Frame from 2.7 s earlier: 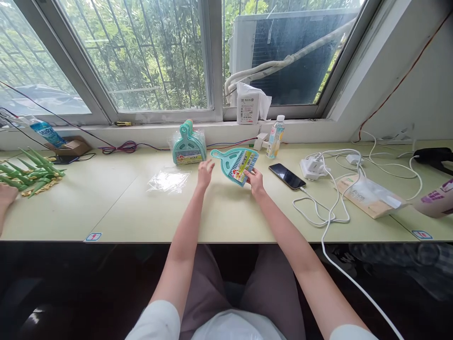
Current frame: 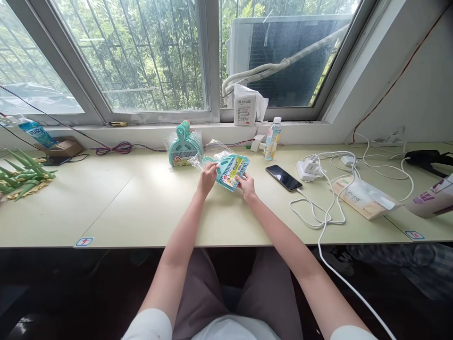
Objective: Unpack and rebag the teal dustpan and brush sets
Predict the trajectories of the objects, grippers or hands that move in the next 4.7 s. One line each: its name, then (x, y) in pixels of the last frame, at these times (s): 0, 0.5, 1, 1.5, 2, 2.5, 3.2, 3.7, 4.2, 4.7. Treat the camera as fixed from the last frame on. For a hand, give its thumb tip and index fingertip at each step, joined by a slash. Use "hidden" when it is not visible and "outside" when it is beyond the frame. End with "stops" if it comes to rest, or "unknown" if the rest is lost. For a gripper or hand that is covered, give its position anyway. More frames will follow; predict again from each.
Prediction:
teal dustpan: (228, 170) (233, 163) (240, 161) (233, 159) (236, 158) (237, 159) (242, 161) (244, 164) (245, 163) (239, 162)
teal hand brush: (225, 169) (231, 160) (237, 158) (231, 157) (233, 156) (234, 157) (240, 158) (242, 161) (242, 160) (235, 160)
yellow printed label card: (235, 172) (241, 168) (244, 167) (239, 165) (242, 165) (243, 167) (246, 171) (246, 172) (250, 171) (248, 167)
clear plastic bag: (211, 159) (227, 154) (232, 152) (230, 151) (231, 150) (231, 150) (239, 152) (239, 155) (241, 153) (237, 153)
left hand: (216, 170)/(221, 168) (216, 162)/(214, 158) (231, 170)/(231, 164) (225, 165)/(228, 162) (230, 169)/(235, 166) (236, 173)/(232, 161) (239, 175)/(230, 158) (236, 175)/(231, 159) (234, 178)/(240, 174) (238, 179)/(247, 172)
right hand: (235, 175)/(237, 173) (239, 172)/(242, 171) (243, 171)/(247, 170) (240, 169)/(242, 166) (241, 168)/(242, 165) (241, 170)/(243, 167) (249, 167)/(251, 165) (248, 168)/(252, 168) (249, 168)/(252, 169) (245, 167)/(247, 167)

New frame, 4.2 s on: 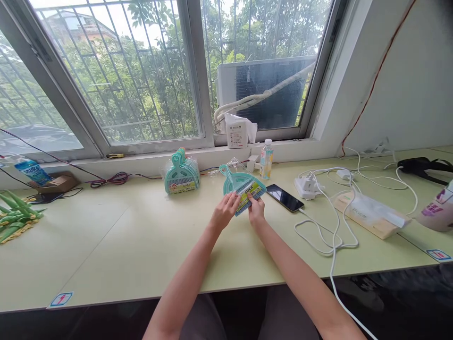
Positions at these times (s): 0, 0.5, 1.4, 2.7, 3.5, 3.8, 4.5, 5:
teal dustpan: (243, 187) (236, 187) (234, 188) (241, 185) (236, 186) stops
teal hand brush: (240, 184) (233, 185) (229, 185) (239, 182) (233, 183) stops
left hand: (233, 204)/(239, 198) (237, 204)/(245, 197) (236, 202)/(239, 190) (234, 194)/(239, 190) (231, 196)/(230, 191) stops

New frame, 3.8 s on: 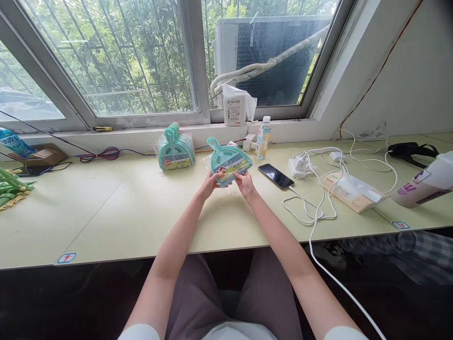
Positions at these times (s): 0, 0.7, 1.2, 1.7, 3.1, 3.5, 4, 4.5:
teal dustpan: (229, 162) (230, 162) (230, 162) (221, 162) (234, 164) (225, 163) (210, 168) (171, 157)
teal hand brush: (227, 160) (228, 159) (228, 159) (220, 159) (234, 161) (226, 160) (210, 165) (170, 155)
yellow printed label card: (233, 170) (233, 170) (233, 169) (225, 170) (234, 173) (226, 173) (211, 178) (173, 168)
clear plastic bag: (229, 163) (229, 165) (229, 165) (222, 167) (234, 168) (225, 166) (211, 169) (172, 159)
left hand: (223, 174)/(224, 167) (223, 175)/(224, 168) (223, 175)/(225, 168) (215, 174)/(217, 167) (225, 182)/(223, 168) (211, 172)/(213, 172) (194, 175)/(195, 171) (168, 183)/(162, 181)
right hand: (234, 172)/(238, 166) (235, 172)/(237, 166) (235, 172)/(238, 166) (246, 168)/(243, 169) (245, 169)/(249, 165) (238, 171)/(242, 166) (222, 179)/(225, 172) (189, 170)/(188, 163)

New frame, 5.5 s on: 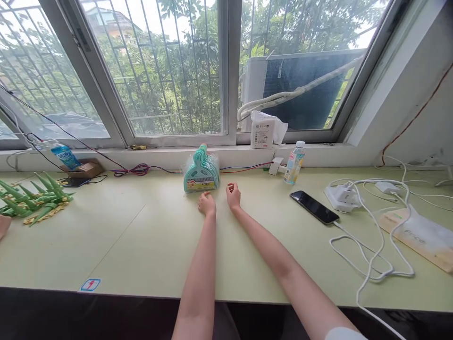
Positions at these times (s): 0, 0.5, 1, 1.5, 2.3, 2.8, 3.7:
left hand: (208, 197)/(210, 193) (220, 198)/(224, 197) (252, 203)/(253, 198) (254, 205)/(257, 198) (257, 207)/(253, 200) (256, 204)/(254, 200) (301, 252)/(313, 255)
right hand: (228, 187)/(228, 186) (261, 208)/(257, 208) (259, 204)/(256, 199) (260, 204)/(256, 202) (259, 206)/(255, 206) (259, 204)/(255, 204) (334, 255)/(326, 227)

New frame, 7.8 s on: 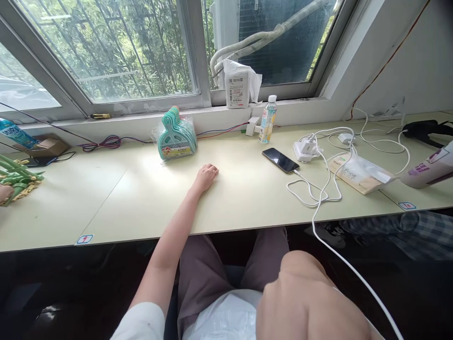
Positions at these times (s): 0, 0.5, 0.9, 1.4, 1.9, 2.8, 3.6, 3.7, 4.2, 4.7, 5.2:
teal dustpan: (176, 141) (176, 141) (172, 141) (194, 150) (223, 153) (224, 162) (230, 154) (228, 157) (235, 171) (238, 177) (217, 171)
teal hand brush: (175, 139) (175, 139) (172, 139) (192, 147) (220, 151) (220, 160) (227, 152) (224, 156) (233, 170) (233, 173) (252, 177)
yellow printed label card: (177, 150) (177, 150) (176, 151) (195, 158) (228, 157) (232, 164) (236, 160) (236, 160) (285, 163) stops
clear plastic bag: (176, 143) (176, 143) (173, 143) (194, 153) (223, 154) (203, 148) (163, 172) stops
left hand: (217, 171)/(218, 173) (167, 155)/(160, 151) (165, 149)/(155, 147) (184, 153)/(178, 151) (218, 159)/(214, 157) (191, 150)/(190, 150) unknown

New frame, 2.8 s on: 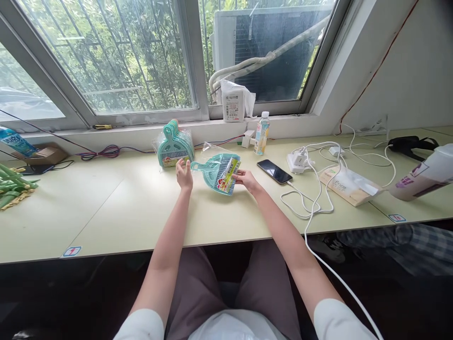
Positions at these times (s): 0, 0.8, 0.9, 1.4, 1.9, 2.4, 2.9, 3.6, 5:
teal dustpan: (220, 173) (226, 165) (224, 169) (231, 182) (234, 188) (214, 182) (213, 183) (242, 185) (242, 186)
teal hand brush: (217, 171) (223, 163) (221, 167) (229, 181) (229, 184) (248, 188) (247, 190) (240, 184) (239, 185)
yellow printed label card: (227, 175) (232, 171) (231, 171) (279, 174) stops
clear plastic bag: (200, 160) (160, 182) stops
right hand: (228, 176)/(229, 174) (234, 171)/(234, 170) (234, 172)/(233, 174) (262, 161)/(253, 171) (234, 169)/(234, 178) (250, 168)/(250, 175) (245, 181)/(249, 179) (231, 182)/(233, 181) (232, 181)/(234, 179)

